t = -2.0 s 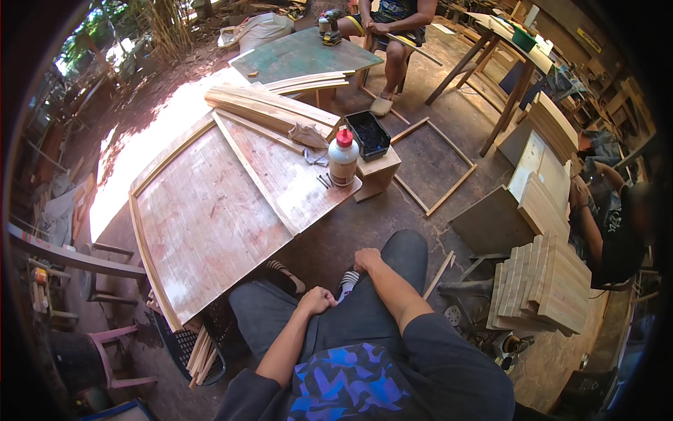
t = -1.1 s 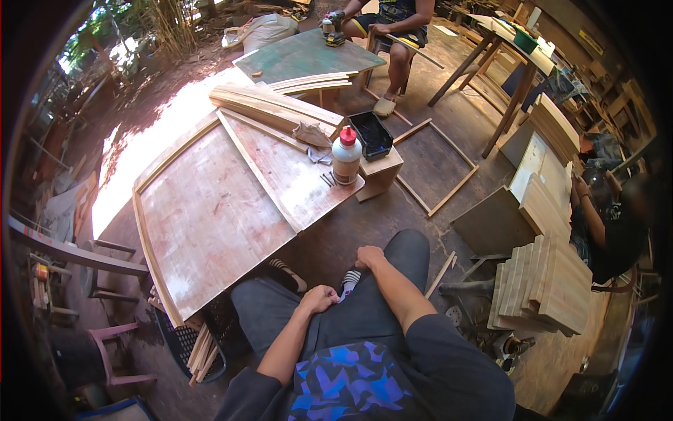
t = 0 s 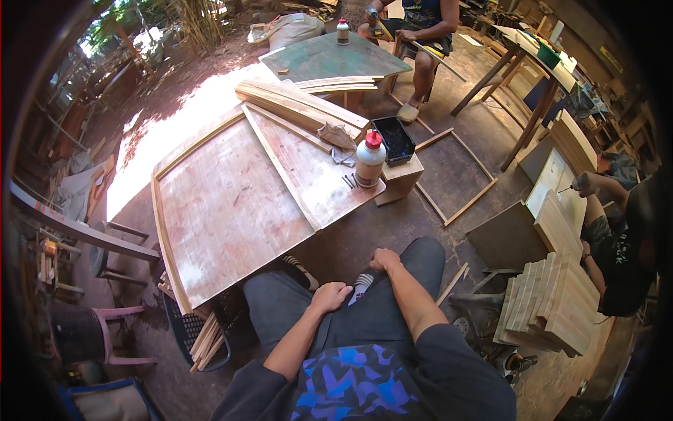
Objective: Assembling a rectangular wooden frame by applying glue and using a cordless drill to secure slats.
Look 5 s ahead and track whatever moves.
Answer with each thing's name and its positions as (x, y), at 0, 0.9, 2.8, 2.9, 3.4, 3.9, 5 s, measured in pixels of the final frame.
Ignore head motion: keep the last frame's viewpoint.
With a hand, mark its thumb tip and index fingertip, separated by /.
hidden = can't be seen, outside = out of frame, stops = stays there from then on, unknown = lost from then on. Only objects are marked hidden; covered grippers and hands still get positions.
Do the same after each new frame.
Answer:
left hand: (351, 288)/(342, 296) (350, 295)/(343, 295) (352, 293)/(348, 293) (353, 292)/(349, 292) (330, 283)/(329, 281) (179, 288)/(165, 286) (183, 286)/(179, 291)
right hand: (375, 264)/(372, 259) (373, 263)/(371, 260) (374, 264)/(373, 261) (375, 263)/(375, 259) (371, 253)/(377, 252) (318, 234)/(324, 218) (314, 224)/(319, 208)

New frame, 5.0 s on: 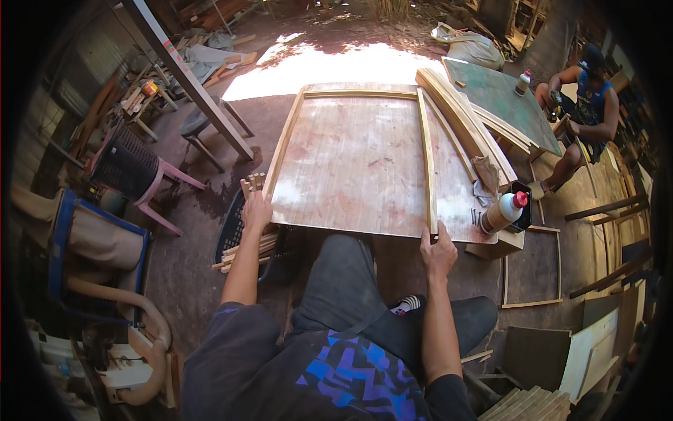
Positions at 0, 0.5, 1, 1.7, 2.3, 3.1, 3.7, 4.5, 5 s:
left hand: (270, 197)/(262, 197) (264, 189)/(255, 191) (269, 194)/(260, 197) (264, 191)/(262, 186) (264, 193)/(260, 190) (263, 213)/(273, 212) (255, 205)/(271, 196) (253, 201)/(271, 192) (248, 191)/(263, 185)
right hand: (427, 230)/(440, 219) (426, 233)/(439, 212) (422, 237)/(437, 216) (419, 241)/(430, 218) (417, 244)/(428, 220) (502, 237)/(495, 235) (501, 230)/(494, 225) (495, 225)/(488, 226) (486, 237)/(478, 235)

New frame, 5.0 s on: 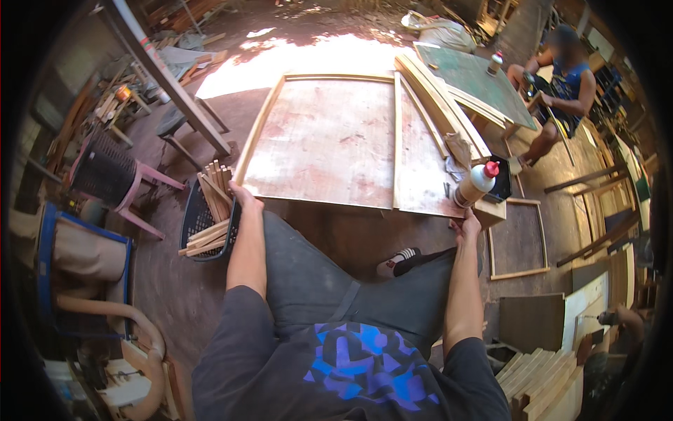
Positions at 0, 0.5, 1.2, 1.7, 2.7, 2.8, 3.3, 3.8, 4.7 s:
white glue bottle with red cap: (475, 184) (475, 184) (470, 192) (468, 184) (468, 177) (467, 178) (463, 178) stops
short wooden slat: (426, 114) (426, 114) (426, 114) (426, 114) (426, 114) (426, 114) (426, 114) (424, 115) (326, 155)
left hand: (229, 180)/(244, 174) (227, 162)/(240, 158) (226, 173)/(231, 178) (366, 210)/(368, 205) (420, 173)/(417, 172) (417, 173)/(414, 171) (395, 196)/(396, 192) (436, 140)/(421, 138) (340, 159)/(343, 154)
right hand: (468, 206)/(460, 206) (455, 221)/(448, 221) (446, 219)/(470, 203) (442, 208)/(463, 195) (440, 205)/(462, 192) (437, 202)/(462, 187) (437, 202)/(457, 193) (436, 200)/(463, 191) (439, 195)/(464, 188)

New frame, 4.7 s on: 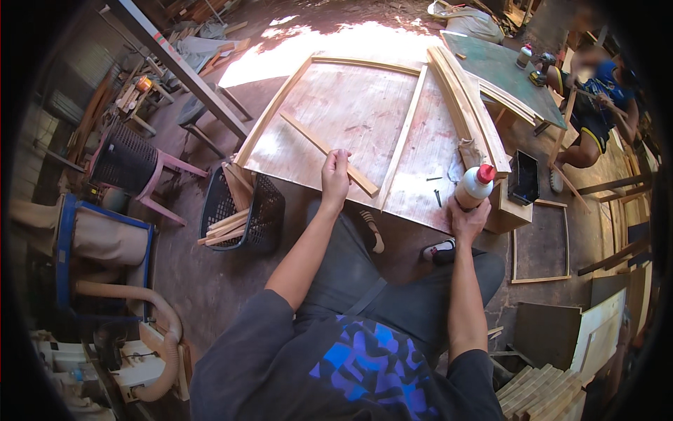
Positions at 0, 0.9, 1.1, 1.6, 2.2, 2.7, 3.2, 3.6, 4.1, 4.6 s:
white glue bottle with red cap: (474, 187) (568, 239) (590, 255) (534, 240) (495, 240) (490, 236) (497, 235) (493, 233) (495, 234) (505, 235)
short wooden slat: (329, 154) (342, 165) (339, 162) (341, 222) (363, 243) (365, 245) stops
left hand: (346, 157)/(350, 151) (352, 171)/(354, 162) (355, 174)/(353, 163) (364, 233)/(342, 228) (377, 257)/(355, 251) (378, 262)/(355, 253) (378, 264)/(355, 255) stops

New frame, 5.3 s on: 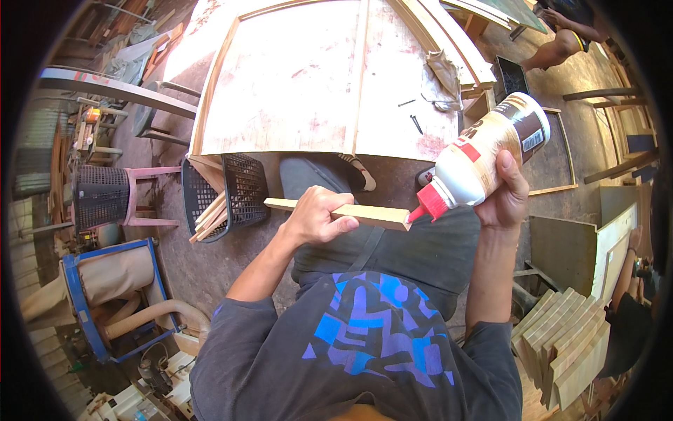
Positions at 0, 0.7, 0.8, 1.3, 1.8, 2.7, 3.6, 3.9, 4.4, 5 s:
white glue bottle with red cap: (487, 155) (486, 154) (486, 157) (493, 147) (516, 95) (475, 208) (467, 164) (456, 159) (447, 155) (443, 155)
short wooden slat: (338, 212) (338, 211) (336, 210) (336, 211) (310, 209) (258, 146) (290, 191) (295, 197) stops
left hand: (359, 224)/(335, 216) (360, 224)/(337, 216) (359, 223)/(341, 215) (356, 224)/(335, 218) (335, 213)/(313, 215) (255, 170)/(264, 176) (225, 177)/(230, 180) (237, 181)/(240, 185) (244, 182)/(244, 190) (244, 182)/(245, 186)
right hand: (507, 155)/(485, 123) (505, 152)/(482, 124) (504, 153)/(481, 125) (514, 133)/(491, 118) (528, 88)/(500, 84) (504, 200)/(458, 172) (498, 183)/(469, 122) (484, 168)/(459, 119) (472, 148)/(452, 119) (469, 146)/(451, 121)

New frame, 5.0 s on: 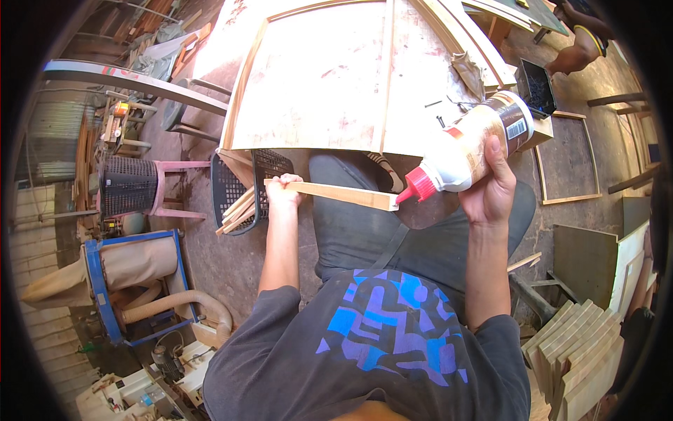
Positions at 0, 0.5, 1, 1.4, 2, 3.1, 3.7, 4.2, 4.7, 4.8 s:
white glue bottle with red cap: (473, 145) (477, 140) (479, 139) (472, 91) (469, 98) stops
short wooden slat: (331, 193) (332, 199) (299, 190) (229, 157) (279, 50) (281, 126) (293, 109) (284, 102) (285, 112) (287, 109)
left hand: (276, 175)/(277, 179) (275, 181)/(278, 183) (236, 176)/(240, 178) (153, 141)/(163, 136) (274, 65)/(268, 70) (311, 133)/(294, 132) (329, 124)/(302, 115) (310, 104)/(291, 105) (300, 110)/(294, 109) (304, 107)/(300, 104)
right hand: (497, 141)/(480, 117) (502, 143)/(483, 119) (494, 132)/(464, 123) (485, 104)/(456, 90) (528, 183)/(526, 173) (553, 15)/outside (548, 175)/(548, 160) (566, 250)/(572, 251) (631, 286)/(634, 292) (632, 287)/(634, 293)

